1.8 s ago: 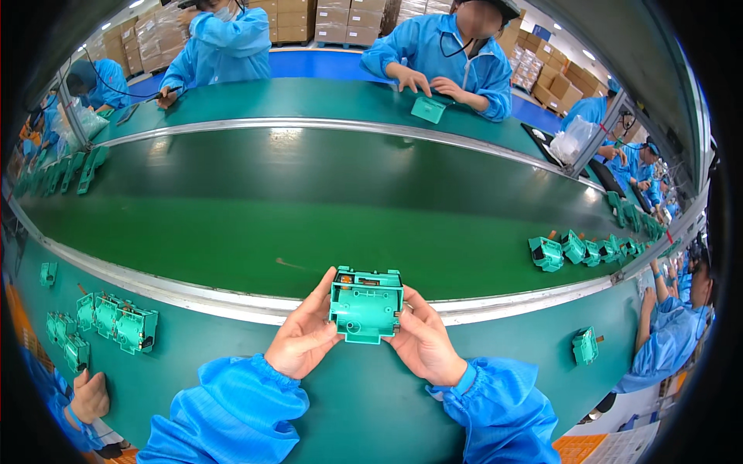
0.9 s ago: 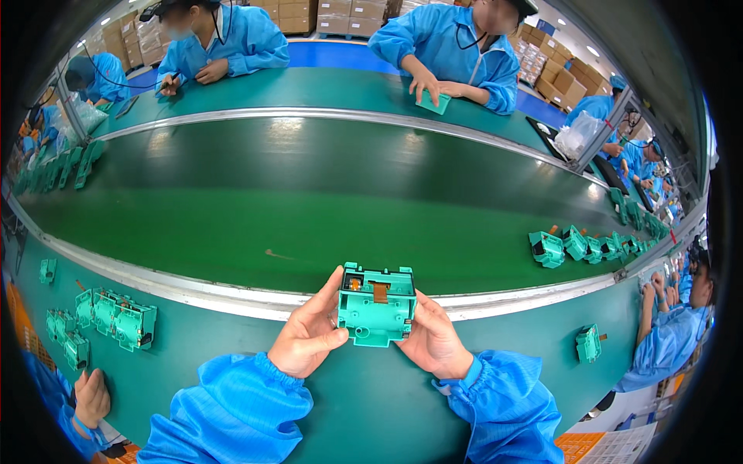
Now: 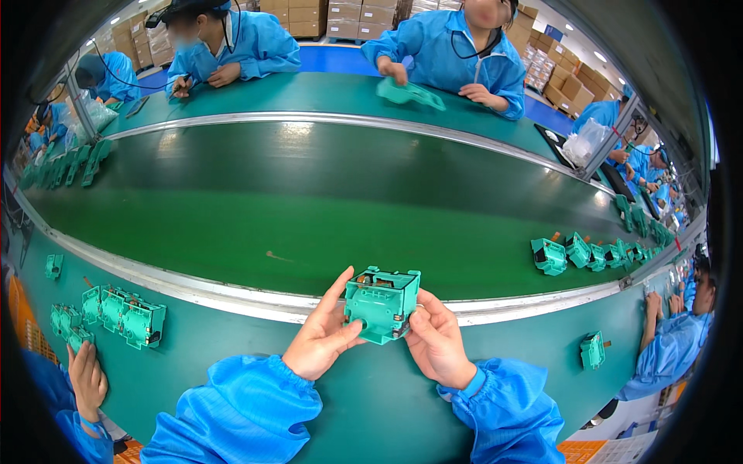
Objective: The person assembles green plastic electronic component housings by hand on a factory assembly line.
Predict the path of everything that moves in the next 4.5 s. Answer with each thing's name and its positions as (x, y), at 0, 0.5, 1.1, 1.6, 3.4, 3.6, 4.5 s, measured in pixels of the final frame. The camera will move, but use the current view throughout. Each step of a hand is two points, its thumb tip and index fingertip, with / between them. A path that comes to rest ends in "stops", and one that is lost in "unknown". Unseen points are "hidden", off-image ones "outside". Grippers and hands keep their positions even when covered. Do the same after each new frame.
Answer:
green plastic component housing: (381, 305) (363, 308) (366, 326) (190, 329) (150, 321) stops
green plastic component housing: (549, 256) (549, 256) (549, 256) (549, 256) (418, 308) (413, 309) (420, 310)
left hand: (363, 325)/(349, 272) (333, 319)/(367, 293) (346, 350)/(352, 295) (204, 349)/(175, 317) (388, 340)/(380, 278) (381, 333)/(374, 277) (377, 341)/(373, 285)
right hand: (414, 316)/(403, 286) (390, 353)/(419, 297) (385, 352)/(413, 285) (391, 340)/(408, 296) (410, 335)/(438, 289) (405, 340)/(436, 287) (439, 320)/(421, 290)

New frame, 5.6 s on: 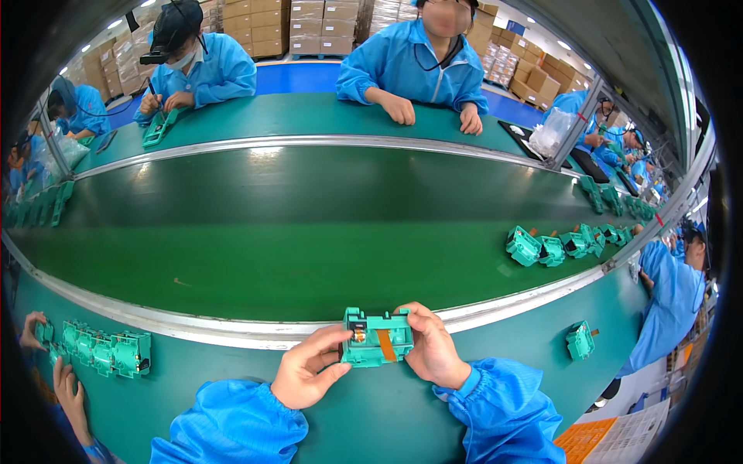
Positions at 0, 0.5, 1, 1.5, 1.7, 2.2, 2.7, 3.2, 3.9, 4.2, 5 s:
green plastic component housing: (377, 336) (359, 336) (328, 343) (184, 370) (153, 371) (110, 345) (102, 350) hidden hidden hidden hidden
green plastic component housing: (522, 246) (522, 246) (522, 246) (522, 246) (522, 246) (522, 246) (482, 261) (352, 335) (354, 323) (365, 330) (365, 324)
left hand: (347, 368)/(348, 329) (354, 371)/(337, 306) (287, 333)/(349, 317) (230, 386)/(196, 344) (187, 381)/(156, 347) (118, 358)/(90, 312) (351, 371)/(349, 329) (342, 347)/(337, 297) (337, 350)/(330, 297) (338, 355)/(334, 299) (339, 343)/(334, 294)
right hand: (410, 316)/(394, 313) (387, 349)/(381, 318) (364, 388)/(383, 331) (373, 365)/(376, 336) (375, 363)/(375, 339) (464, 265)/(487, 231) (456, 278)/(485, 231) (368, 357)/(383, 306) (396, 330)/(385, 294) (402, 333)/(384, 309) (404, 328)/(383, 310)

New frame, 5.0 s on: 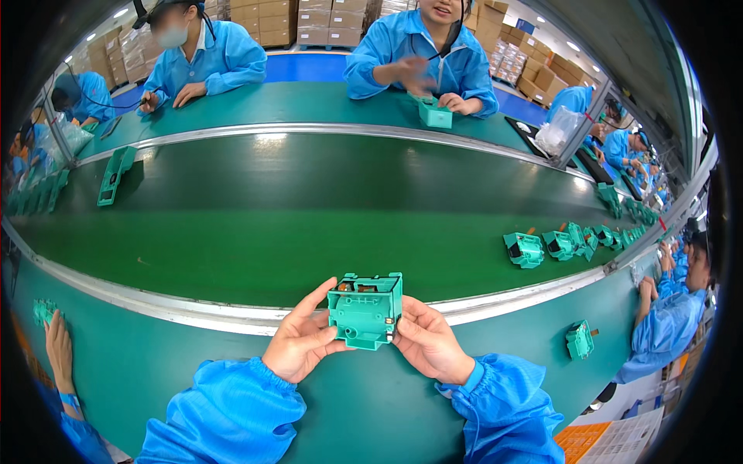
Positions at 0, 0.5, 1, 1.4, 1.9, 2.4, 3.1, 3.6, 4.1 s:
green plastic component housing: (365, 311) (360, 322) (358, 324) (354, 322) (135, 312) (101, 326) stops
green plastic component housing: (524, 248) (524, 248) (524, 248) (524, 248) (524, 248) (489, 255) (359, 323) (361, 313) (368, 319)
left hand: (337, 331)/(334, 281) (360, 367)/(338, 285) (357, 358)/(331, 299) (359, 358)/(324, 301) (146, 332)/(115, 295) (155, 318)/(133, 287) (347, 341)/(340, 285) (342, 340)/(333, 284) (343, 346)/(338, 289)
right hand: (404, 318)/(383, 299) (385, 349)/(375, 323) (390, 343)/(382, 326) (388, 339)/(379, 323) (504, 252)/(538, 217) (471, 276)/(491, 235) (382, 345)/(388, 294) (401, 319)/(395, 284) (407, 323)/(388, 300)

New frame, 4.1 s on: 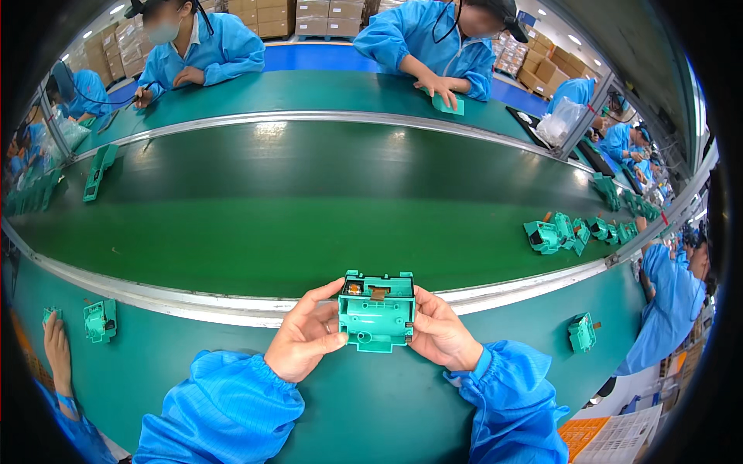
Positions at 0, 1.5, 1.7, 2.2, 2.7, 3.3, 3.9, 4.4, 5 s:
green plastic component housing: (376, 311) (353, 315) (336, 311) (336, 325) (115, 310) (104, 315) stops
green plastic component housing: (541, 235) (541, 235) (541, 235) (541, 235) (536, 236) (502, 229) (377, 308) (373, 300) (382, 311)
left hand: (347, 339)/(341, 280) (350, 343)/(329, 282) (290, 303)/(348, 296) (284, 314)/(342, 301) (120, 324)/(98, 294) (277, 328)/(272, 294) (354, 330)/(341, 272) (351, 331)/(341, 273) (348, 339)/(346, 280)
right hand: (412, 315)/(392, 291) (388, 347)/(387, 307) (373, 361)/(395, 295) (370, 365)/(381, 308) (531, 232)/(547, 232) (482, 243)/(521, 218) (389, 337)/(403, 281) (402, 321)/(401, 274) (411, 324)/(395, 308)

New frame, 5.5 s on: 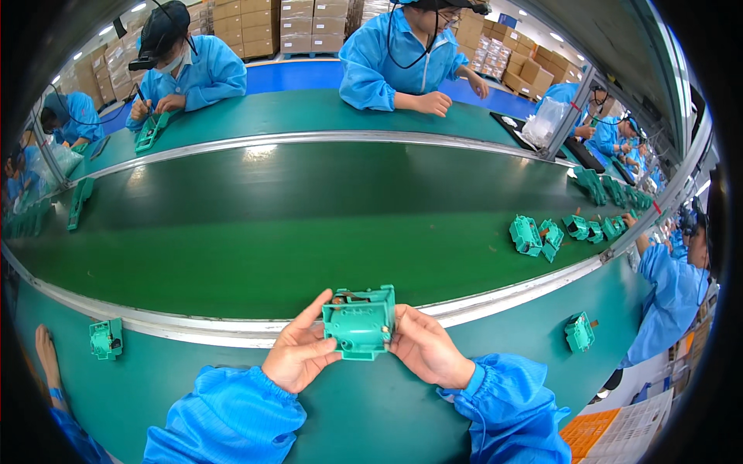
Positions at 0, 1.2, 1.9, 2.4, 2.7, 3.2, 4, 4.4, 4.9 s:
green plastic component housing: (360, 322) (347, 330) (343, 342) (120, 340) (100, 342) (87, 345) stops
green plastic component housing: (525, 234) (525, 234) (525, 234) (525, 234) (513, 235) (473, 240) (354, 358) (354, 320) (362, 317)
left hand: (335, 346)/(328, 293) (361, 370)/(322, 294) (362, 370)/(328, 307) (132, 357)/(104, 325) (105, 346)/(83, 323) (309, 351)/(305, 319) (327, 321)/(364, 318) (325, 333)/(342, 299) (342, 348)/(336, 309)
right hand: (401, 316)/(377, 311) (382, 351)/(375, 336) (388, 337)/(377, 332) (482, 251)/(501, 229) (501, 255)/(509, 240) (460, 258)/(482, 231) (398, 369)/(386, 281) (392, 333)/(392, 289) (399, 331)/(392, 289)

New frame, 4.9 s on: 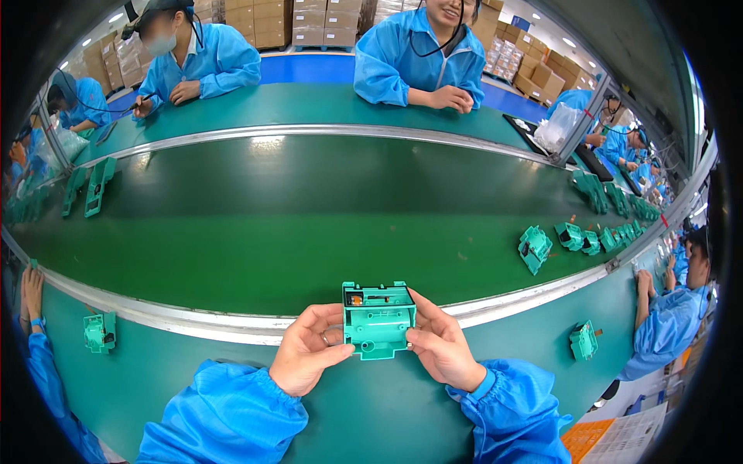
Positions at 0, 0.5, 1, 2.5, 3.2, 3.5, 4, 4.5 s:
green plastic component housing: (378, 320) (375, 316) (377, 320) (283, 326) (107, 328) (100, 330) stops
green plastic component housing: (535, 248) (535, 248) (535, 248) (535, 248) (535, 248) (518, 246) (451, 288) (366, 321)
left hand: (350, 348)/(346, 307) (350, 344)/(344, 308) (353, 355)/(346, 306) (287, 364)/(261, 298) (114, 344)/(94, 311) (183, 340)/(164, 297) (372, 363)/(379, 332) (343, 342)/(334, 286)
right hand: (409, 333)/(403, 289) (409, 332)/(399, 288) (410, 352)/(397, 298) (387, 353)/(381, 334) (461, 287)/(470, 264) (505, 259)/(546, 224) (455, 322)/(474, 239) (408, 344)/(412, 283)

